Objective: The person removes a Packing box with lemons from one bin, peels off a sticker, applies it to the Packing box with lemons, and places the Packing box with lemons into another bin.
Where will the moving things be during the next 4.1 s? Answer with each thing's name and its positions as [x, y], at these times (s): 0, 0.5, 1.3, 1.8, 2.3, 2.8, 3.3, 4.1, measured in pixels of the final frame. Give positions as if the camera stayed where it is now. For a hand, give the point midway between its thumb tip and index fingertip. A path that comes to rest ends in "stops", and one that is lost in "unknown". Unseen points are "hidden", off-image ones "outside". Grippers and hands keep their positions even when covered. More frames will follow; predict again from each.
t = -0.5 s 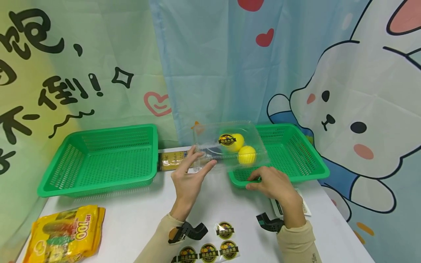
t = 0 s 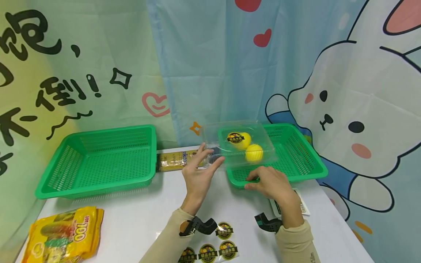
clear plastic box with lemons: [238, 145] [247, 142] [261, 141] [266, 143] [267, 147] [267, 149] [263, 153] [265, 155]
left hand: [224, 154] [232, 152] [247, 150] [252, 150] [256, 153] [257, 154] [257, 156] [257, 163]

